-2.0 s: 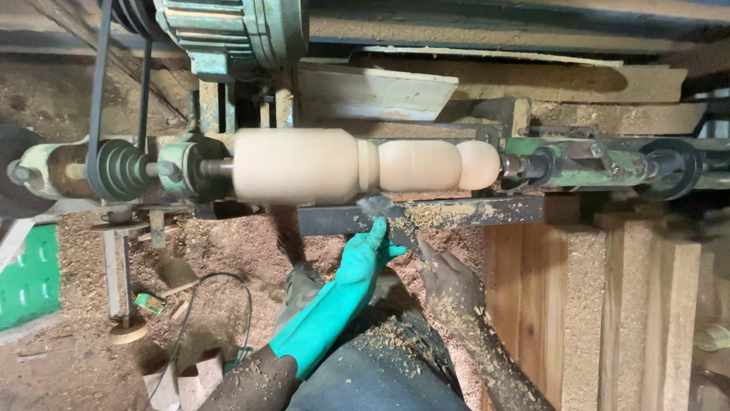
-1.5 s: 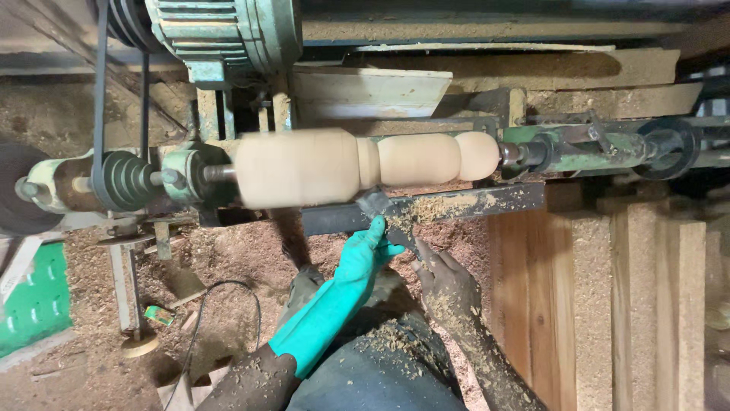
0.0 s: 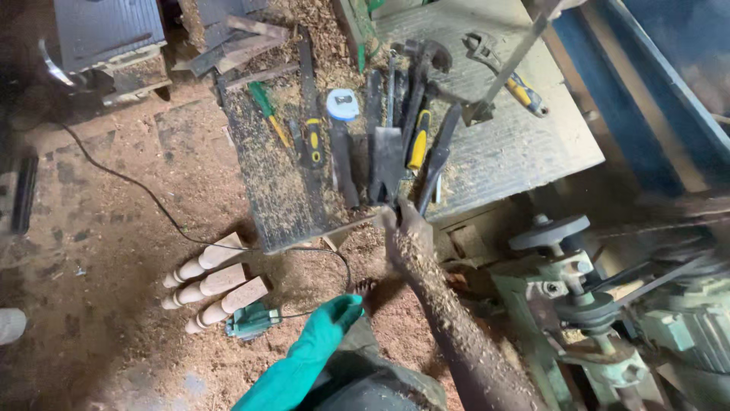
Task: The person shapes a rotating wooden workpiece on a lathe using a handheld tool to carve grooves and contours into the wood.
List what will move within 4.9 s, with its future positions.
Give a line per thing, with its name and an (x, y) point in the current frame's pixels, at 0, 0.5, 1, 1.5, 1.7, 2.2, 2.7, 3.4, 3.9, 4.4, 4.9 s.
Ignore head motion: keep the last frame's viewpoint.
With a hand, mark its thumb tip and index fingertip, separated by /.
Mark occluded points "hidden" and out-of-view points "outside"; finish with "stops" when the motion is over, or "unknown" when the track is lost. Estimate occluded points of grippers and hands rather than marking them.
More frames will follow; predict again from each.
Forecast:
wide flat chisel with wooden handle: (387, 176) (302, 142) (302, 142) hidden hidden hidden hidden hidden hidden hidden hidden
chisel with yellow and black handle: (420, 139) (355, 102) (530, 368) outside outside outside outside outside outside stops
left hand: (358, 313)/(357, 303) (337, 259)/(345, 247) (533, 349)/(545, 332) outside outside outside outside outside outside outside outside
right hand: (391, 212)/(399, 204) (357, 114)/(360, 122) (514, 401)/(525, 368) outside outside outside outside outside outside outside outside

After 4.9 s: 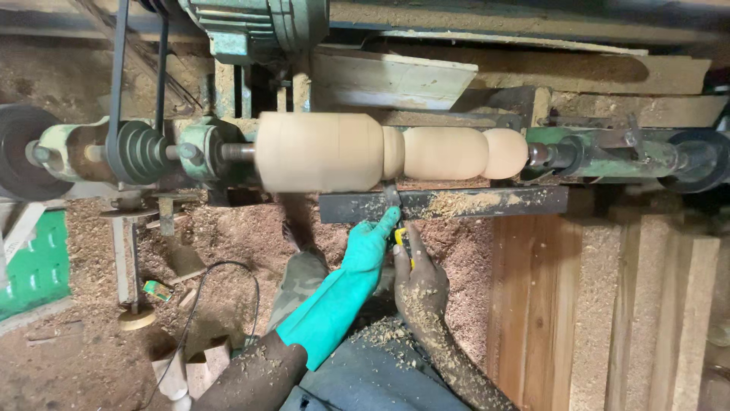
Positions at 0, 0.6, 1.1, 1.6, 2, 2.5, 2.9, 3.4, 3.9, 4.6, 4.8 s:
chisel with yellow and black handle: (399, 233) (397, 232) (396, 232) (392, 233) (392, 233) (391, 235) (395, 235) (410, 228) (413, 226) (405, 232) (403, 233)
left hand: (393, 212)/(398, 231) (391, 212)/(398, 229) (388, 211)/(395, 226) (386, 213)/(394, 230) (387, 212)/(395, 235) (388, 214)/(392, 234) (389, 214)/(397, 230) (399, 209)/(408, 219) (399, 207)/(411, 222) (397, 211)/(405, 229) (397, 211)/(404, 230)
right hand: (398, 248)/(410, 221) (394, 250)/(407, 222) (395, 249)/(407, 221) (390, 251)/(402, 222) (388, 251)/(403, 222) (388, 255)/(403, 226) (393, 250)/(405, 220) (408, 246)/(420, 218) (416, 239)/(422, 211) (404, 248)/(416, 222) (401, 248)/(414, 220)

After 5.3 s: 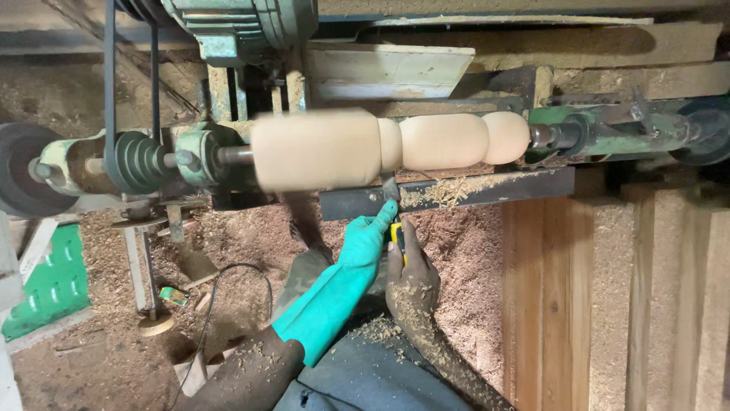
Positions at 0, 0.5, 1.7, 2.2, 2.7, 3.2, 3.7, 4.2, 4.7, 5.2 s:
chisel with yellow and black handle: (396, 227) (399, 226) (413, 212) (412, 210) (412, 210) (414, 211) (408, 223) (397, 225) (391, 228) (388, 230)
left hand: (391, 206)/(398, 225) (392, 205)/(401, 224) (391, 199)/(401, 205) (390, 196)/(398, 201) (390, 195)/(399, 199) (392, 196)/(402, 204) (395, 199)/(406, 213) (388, 200)/(399, 215) (384, 202)/(392, 222) (383, 202)/(390, 226)
right hand: (393, 247)/(408, 216) (398, 244)/(412, 216) (417, 229)/(417, 201) (414, 227)/(414, 198) (415, 226)/(414, 197) (417, 229)/(418, 200) (405, 244)/(418, 210) (393, 245)/(407, 212) (385, 248)/(402, 215) (382, 250)/(397, 217)

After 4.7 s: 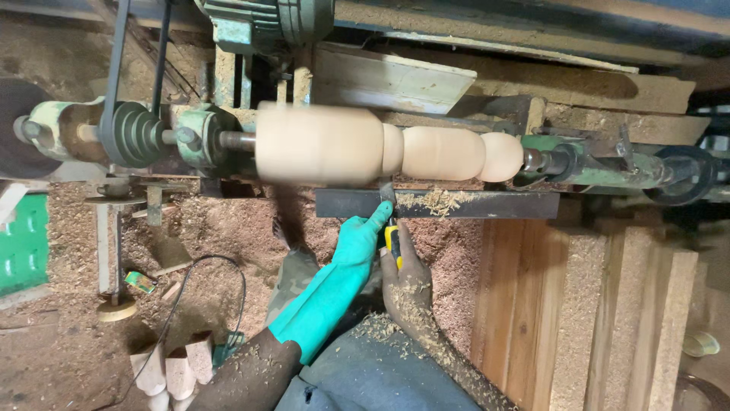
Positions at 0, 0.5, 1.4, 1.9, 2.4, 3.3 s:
chisel with yellow and black handle: (391, 233) (388, 234) (397, 232) (408, 230) (474, 244) (120, 274)
left hand: (386, 206)/(392, 227) (386, 207)/(389, 231) (392, 207)/(394, 232) (396, 205)/(403, 223) (373, 239)/(383, 240) (50, 297)/(63, 275)
right hand: (385, 251)/(404, 221) (381, 253)/(399, 222) (391, 252)/(409, 220) (406, 249)/(418, 217) (461, 264)/(484, 233) (136, 301)/(146, 263)

